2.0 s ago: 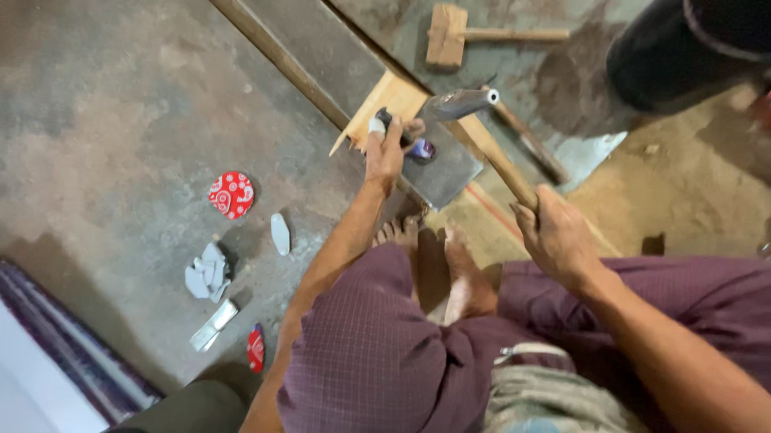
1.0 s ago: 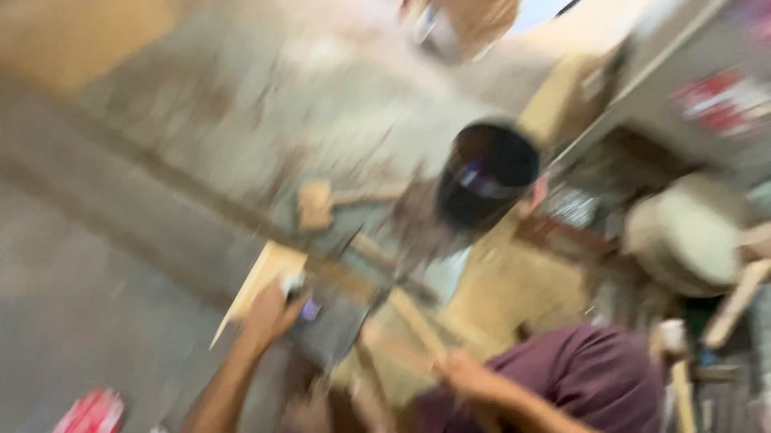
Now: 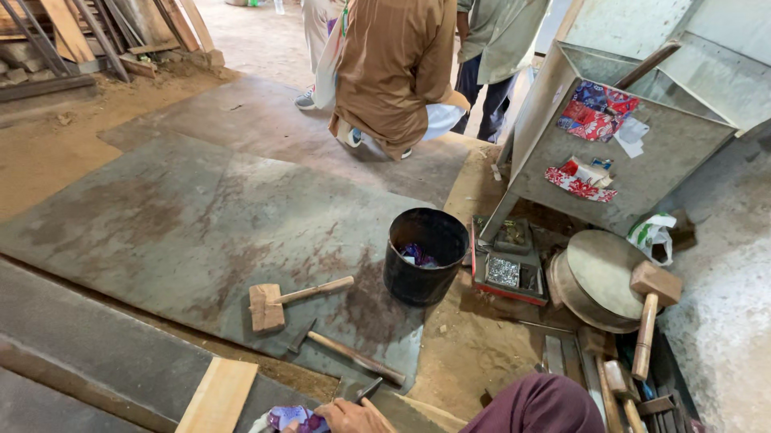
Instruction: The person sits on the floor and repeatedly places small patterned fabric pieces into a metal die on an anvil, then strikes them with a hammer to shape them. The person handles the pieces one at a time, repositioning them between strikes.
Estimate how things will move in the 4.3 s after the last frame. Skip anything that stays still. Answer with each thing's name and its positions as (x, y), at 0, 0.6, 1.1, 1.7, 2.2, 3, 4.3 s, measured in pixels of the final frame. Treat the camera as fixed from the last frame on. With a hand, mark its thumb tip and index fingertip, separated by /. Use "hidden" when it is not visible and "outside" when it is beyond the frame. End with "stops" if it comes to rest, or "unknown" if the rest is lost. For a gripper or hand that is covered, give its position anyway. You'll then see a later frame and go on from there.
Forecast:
long-handled metal hammer: (371, 407) outside outside outside outside outside (323, 398)
dark metal punch: hidden hidden (207, 430) outside (217, 407) (246, 411) (269, 408)
purple patterned oval piece with grey back: (295, 420) outside (236, 410) (250, 418) (258, 422) (265, 423) (239, 416)
left hand: (311, 403)/(304, 397) outside/(270, 422) (231, 416)/(237, 414) (185, 427)/outside (224, 410)/(219, 398) (258, 415)/(253, 402) (275, 414)/(264, 404)
right hand: outside/(323, 413) outside/(298, 423) (247, 400)/(246, 398) (251, 410)/(251, 407) (256, 409)/(255, 408) (302, 385)/(307, 384) (365, 416)/(373, 415)

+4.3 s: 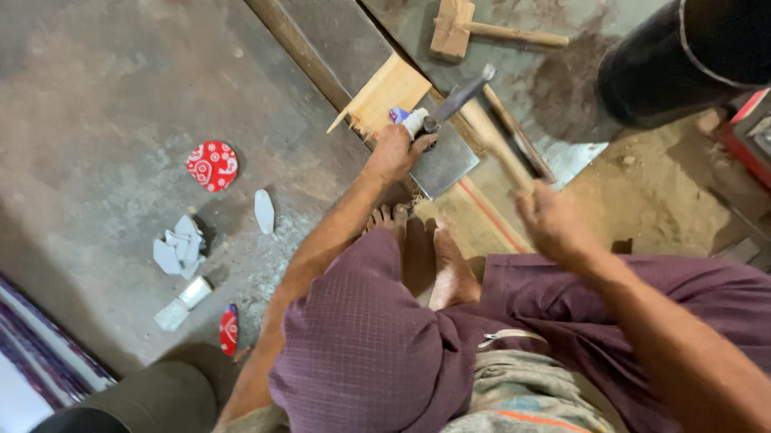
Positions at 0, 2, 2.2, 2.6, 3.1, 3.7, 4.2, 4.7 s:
long-handled metal hammer: (496, 144) (492, 156) (545, 107) (490, 155) (476, 170) (522, 196) (490, 212) (490, 212)
dark metal punch: (430, 126) (424, 133) (429, 128) (411, 109) (401, 104) (402, 125) (395, 126) (230, 224)
purple patterned oval piece with grey back: (402, 118) (403, 118) (402, 117) (421, 138) (419, 139) (424, 135) (408, 112) (256, 206)
left hand: (433, 134)/(427, 120) (433, 140)/(429, 123) (433, 142)/(430, 128) (422, 120)/(417, 113) (410, 106)/(414, 114) (418, 131)/(412, 127) (397, 135)/(390, 124) (252, 203)/(246, 206)
right hand: (529, 185)/(533, 190) (512, 194)/(530, 204) (553, 174)/(562, 183) (513, 206)/(531, 211) (496, 205)/(515, 206) (519, 223)/(522, 246) (517, 234)/(529, 236) (524, 223)/(538, 226)

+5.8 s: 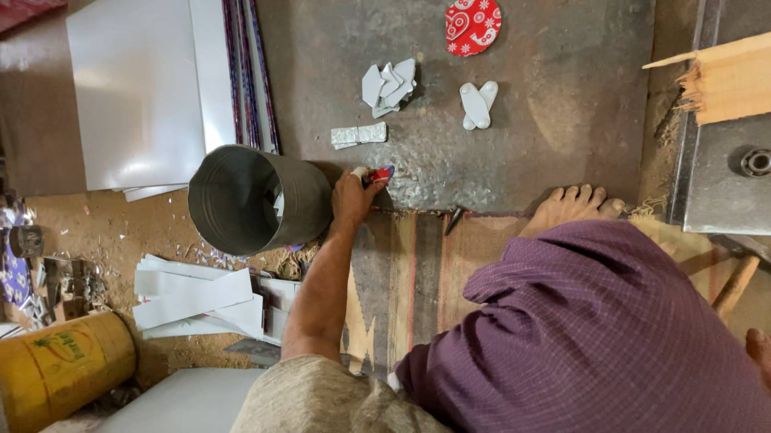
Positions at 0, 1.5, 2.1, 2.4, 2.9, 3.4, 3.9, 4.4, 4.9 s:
dark metal punch: (365, 179) hidden hidden hidden hidden (707, 121) (723, 138) hidden hidden
red patterned oval piece with grey back: (379, 176) (658, 236) (655, 239) (669, 237) (675, 243) (748, 129) (754, 146) (739, 158) (732, 166)
left hand: (382, 183)/(371, 172) (656, 211)/(663, 219) (656, 212)/(669, 220) (661, 216)/(668, 221) (672, 223)/(673, 228) (714, 153)/(748, 123) (716, 148)/(742, 133) (718, 136)/(723, 130) (718, 142)/(716, 135)
right hand: (739, 321)/(731, 340) (624, 269)/(699, 246) (626, 275)/(684, 236) (638, 276)/(697, 233) (649, 281)/(712, 241) (725, 183)/outside (743, 165)/outside (760, 160)/(759, 152) (752, 168)/(757, 159)

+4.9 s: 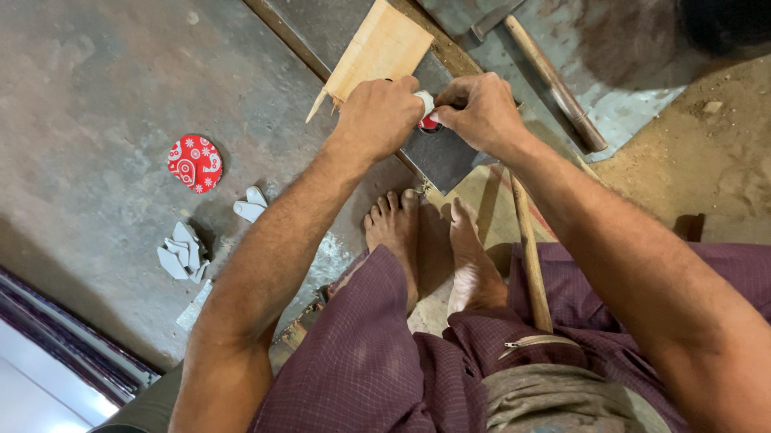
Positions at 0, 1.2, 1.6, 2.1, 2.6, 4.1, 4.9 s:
long-handled metal hammer: (525, 231) (525, 231) (526, 240) (596, 207) (524, 252) (559, 192) (550, 192)
dark metal punch: hidden (407, 96) (413, 101) (424, 95) (428, 91) (435, 96) (434, 105)
red patterned oval piece with grey back: (429, 121) (426, 119) (405, 108) (391, 98) (389, 94) (397, 90) (398, 92)
left hand: (406, 113)/(402, 109) (420, 100)/(418, 81) (425, 109)/(426, 91) (433, 108)/(433, 89) (440, 103)/(441, 88) (438, 110)/(428, 93) (443, 110)/(427, 88)
right hand: (440, 113)/(438, 103) (442, 114)/(446, 108) (512, 229)/(538, 219) (601, 213)/(624, 219) (543, 172)/(568, 164) (547, 182)/(568, 181) (559, 187)/(576, 199)

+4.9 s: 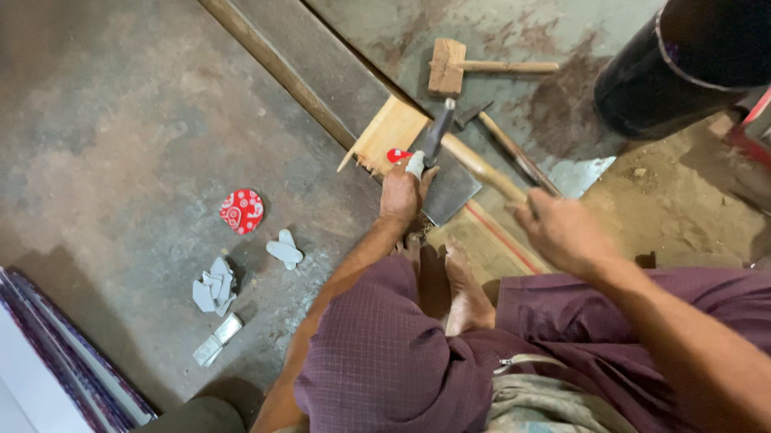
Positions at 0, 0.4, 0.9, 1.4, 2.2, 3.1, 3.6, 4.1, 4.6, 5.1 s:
long-handled metal hammer: (482, 168) (673, 140) (702, 134) (622, 94) (478, 186) (524, 223) (515, 213) stops
dark metal punch: (428, 165) (431, 161) (432, 163) (410, 145) (403, 145) (422, 145) (415, 189) (395, 172) (366, 165) (376, 136)
red patterned oval piece with grey back: (402, 156) (403, 156) (403, 156) (423, 170) (422, 168) (432, 159) (437, 181) (417, 168) (411, 161) (417, 167)
left hand: (434, 168)/(423, 154) (436, 171)/(425, 155) (437, 172)/(426, 155) (419, 153)/(416, 154) (411, 152)/(410, 150) (439, 158)/(436, 147) (434, 184)/(430, 177) (421, 165)/(420, 163) (375, 160)/(364, 151) (384, 142)/(379, 128)
right hand: (511, 204)/(528, 217) (550, 172)/(560, 170) (573, 165)/(581, 163) (599, 169)/(600, 185) (500, 223)/(520, 225) (505, 224)/(526, 202) (454, 213)/(462, 188) (430, 170)/(429, 165) (413, 162)/(413, 157) (419, 166)/(421, 159)

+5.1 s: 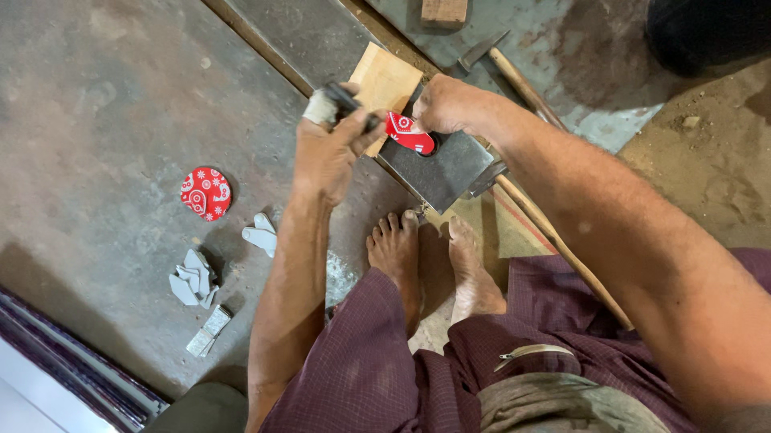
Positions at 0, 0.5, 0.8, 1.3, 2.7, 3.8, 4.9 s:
long-handled metal hammer: (543, 229) (543, 229) (543, 229) (570, 189) hidden outside (553, 238)
dark metal punch: (351, 106) (389, 110) (405, 121) (420, 131) (418, 124) (428, 127) (419, 138)
red patterned oval piece with grey back: (410, 133) (417, 141) (422, 143) (397, 126) (404, 132) (396, 121) (396, 116)
left hand: (362, 113)/(354, 93) (400, 117)/(402, 107) (420, 129)/(419, 119) (429, 145)/(431, 134) (428, 137)/(427, 126) (434, 143)/(431, 132) (436, 136)/(421, 129)
right hand: (412, 133)/(414, 122) (423, 129)/(415, 121) (478, 124)/(495, 112) (582, 223)/(601, 217) outside/(731, 200) (592, 195)/(592, 195) (534, 223)/(565, 224)

